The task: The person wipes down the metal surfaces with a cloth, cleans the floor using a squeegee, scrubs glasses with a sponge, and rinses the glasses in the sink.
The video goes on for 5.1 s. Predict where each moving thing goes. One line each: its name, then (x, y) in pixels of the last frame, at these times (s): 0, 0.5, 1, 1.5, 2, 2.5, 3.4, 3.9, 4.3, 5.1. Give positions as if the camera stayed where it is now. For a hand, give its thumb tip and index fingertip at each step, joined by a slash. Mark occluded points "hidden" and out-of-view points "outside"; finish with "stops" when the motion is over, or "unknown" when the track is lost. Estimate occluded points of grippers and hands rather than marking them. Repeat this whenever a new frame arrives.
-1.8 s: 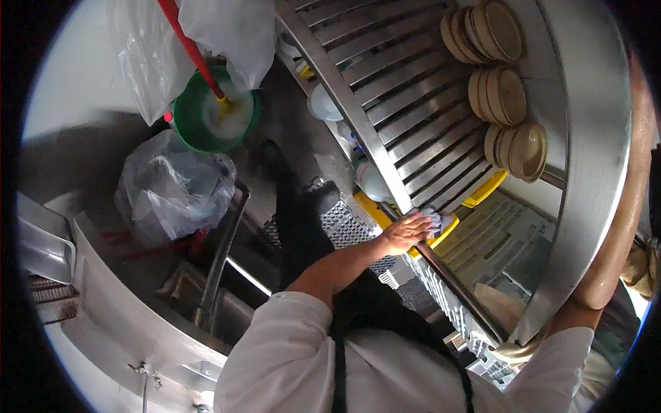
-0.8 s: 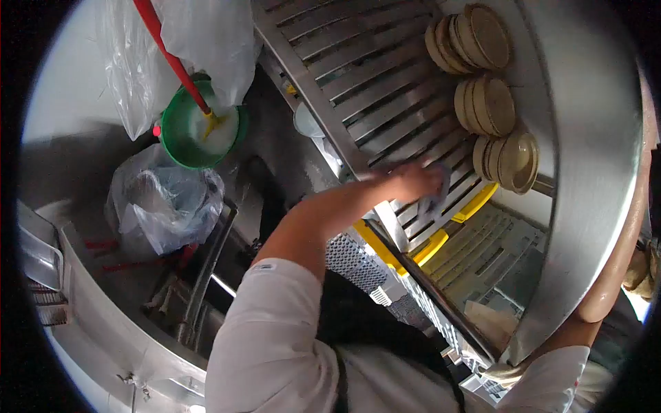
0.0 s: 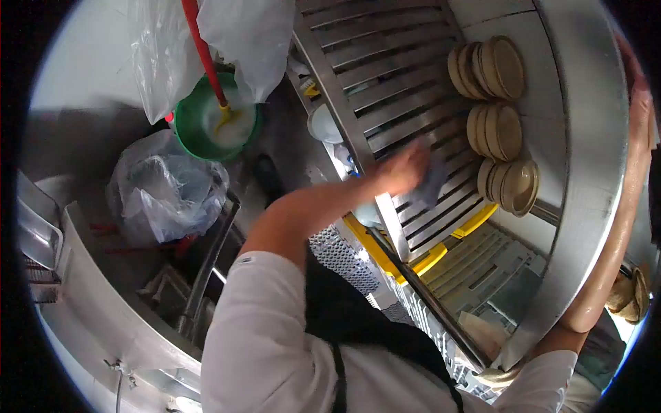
gray-blue cleaning cloth: (428, 180) (425, 195) (380, 102) (300, 106) (380, 42) (362, 25) outside (443, 25) (354, 58) (428, 73)
left hand: (408, 172)/(416, 161) (398, 224)/(409, 214) (369, 101)/(361, 90) (285, 82)/(313, 93) (85, 229)/(73, 196) (92, 244)/(86, 217) (96, 247)/(87, 227) (94, 245)/(87, 226) (93, 242)/(86, 220) (94, 241)/(87, 216)

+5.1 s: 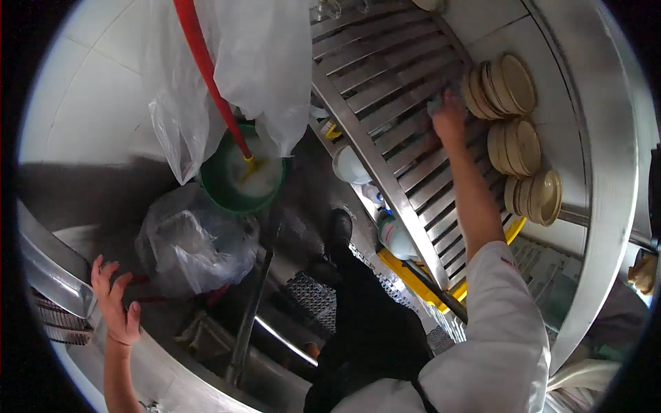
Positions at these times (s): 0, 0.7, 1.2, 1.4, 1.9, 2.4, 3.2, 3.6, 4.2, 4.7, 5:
gray-blue cleaning cloth: (443, 102) (434, 161) (462, 164) (437, 201) (449, 218) (458, 221) (496, 216) (482, 234) (438, 249) (339, 75) (380, 160)
right hand: (440, 108)/(446, 94) (408, 183)/(419, 168) (440, 174)/(454, 158) (411, 229)/(424, 207) (421, 237)/(438, 219) (438, 237)/(454, 223) (479, 219)/(489, 217) (466, 233)/(481, 230) (413, 250)/(444, 232) (301, 90)/(296, 74) (373, 190)/(372, 164)

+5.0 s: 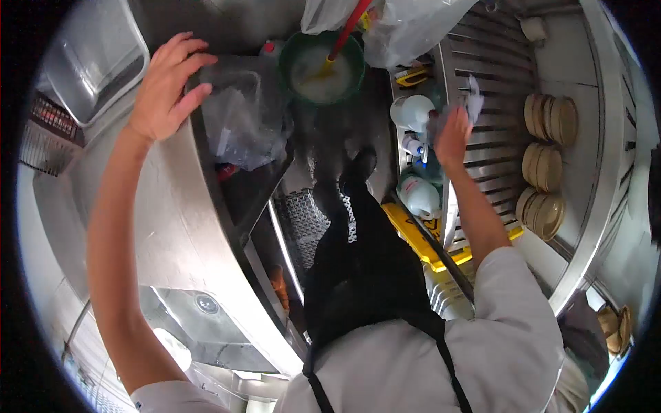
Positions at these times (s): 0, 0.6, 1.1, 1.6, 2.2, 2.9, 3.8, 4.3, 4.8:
gray-blue cleaning cloth: (462, 109) (428, 239) (226, 336) (164, 154) (157, 135) (147, 171) (90, 186) (175, 350) outside
left hand: (202, 88)/(205, 59) (227, 137)/(194, 85) (212, 355)/(204, 333) (270, 383)/(264, 383) (284, 370)/(283, 376) (286, 375)/(278, 379) (276, 370)/(274, 377) (288, 388)/(286, 396) outside
right hand: (444, 129)/(456, 109) (426, 244)/(437, 230) (273, 347)/(240, 344) (192, 222)/(168, 185) (179, 211)/(153, 169) (142, 207)/(130, 183) (90, 200)/(85, 193) (159, 352)/(162, 344) outside

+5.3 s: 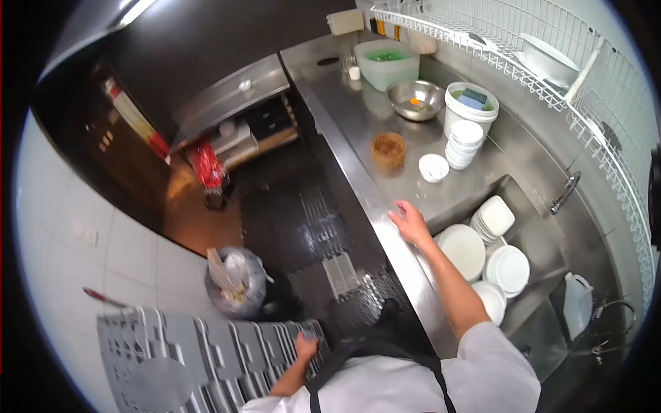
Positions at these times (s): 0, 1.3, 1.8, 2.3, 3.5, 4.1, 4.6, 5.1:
gray-blue cleaning cloth: (309, 335) hidden hidden (372, 319) (472, 230) (513, 241) (521, 226) (515, 236)
stack of round brown baskets: (388, 151) outside outside hidden hidden hidden hidden hidden
left hand: (318, 339)/(303, 333) (382, 304)/(388, 295) (397, 357)/(401, 346) (373, 327)/(376, 313) (470, 238)/(471, 222) (518, 232)/(517, 226) (526, 211)/(530, 224) (514, 227)/(512, 237)
right hand: (388, 215)/(394, 202) outside outside outside (562, 205)/(563, 208) (540, 229)/(523, 220) (520, 220)/(523, 215) (528, 225)/(519, 232)

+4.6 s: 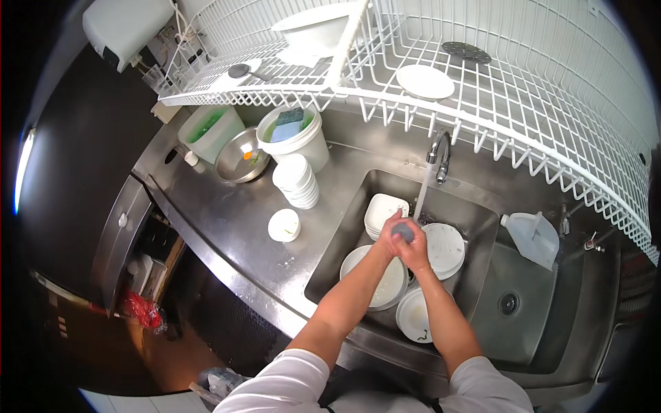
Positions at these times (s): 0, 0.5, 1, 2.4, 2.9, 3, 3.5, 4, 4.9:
gray-blue cleaning cloth: (403, 232) (409, 235) (396, 261) (390, 285) (229, 296) (214, 324) (171, 315) (145, 285) (151, 250)
left hand: (404, 207)/(415, 220) (403, 227)/(410, 233) (398, 251)/(400, 251) (393, 297)/(388, 292) (230, 309)/(228, 306) (214, 322)/(216, 321) (160, 310)/(162, 311) (130, 282)/(134, 277) (136, 252)/(137, 245)
right hand: (393, 235)/(397, 221) (414, 221)/(411, 228) (420, 185)/(430, 175) (374, 258)/(379, 277) (379, 283)/(391, 268) (366, 284)/(380, 273) (193, 267)/(200, 249) (150, 238)/(156, 228) (142, 249)/(143, 245)

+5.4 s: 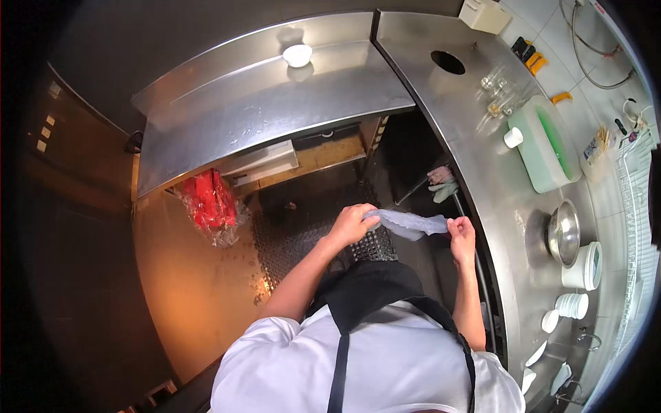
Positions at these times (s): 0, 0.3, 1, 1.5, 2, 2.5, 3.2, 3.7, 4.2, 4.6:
gray-blue cleaning cloth: (409, 223) (398, 233) (412, 237) (425, 226) (434, 218) (446, 213) stops
brown paper bag: (309, 392) (309, 392) (309, 392) (309, 392) (309, 392) (309, 392) (309, 392) (311, 380) (309, 376) (312, 391)
left hand: (377, 218)/(376, 210) (367, 228)/(364, 221) (435, 228)/(435, 230) (459, 194)/(460, 192) (471, 187)/(475, 191) (404, 227)/(400, 228) (380, 258)/(382, 254) (366, 311)/(371, 302) (366, 330)/(372, 322) (372, 315)/(376, 309)
right hand: (450, 220)/(453, 226) (441, 233)/(446, 240) (434, 264)/(448, 251) (445, 319)/(446, 323) (368, 350)/(361, 352) (300, 368)/(295, 366) (312, 395)/(327, 408) (322, 381)/(324, 395) (325, 378)/(323, 388) (311, 384)/(311, 397)

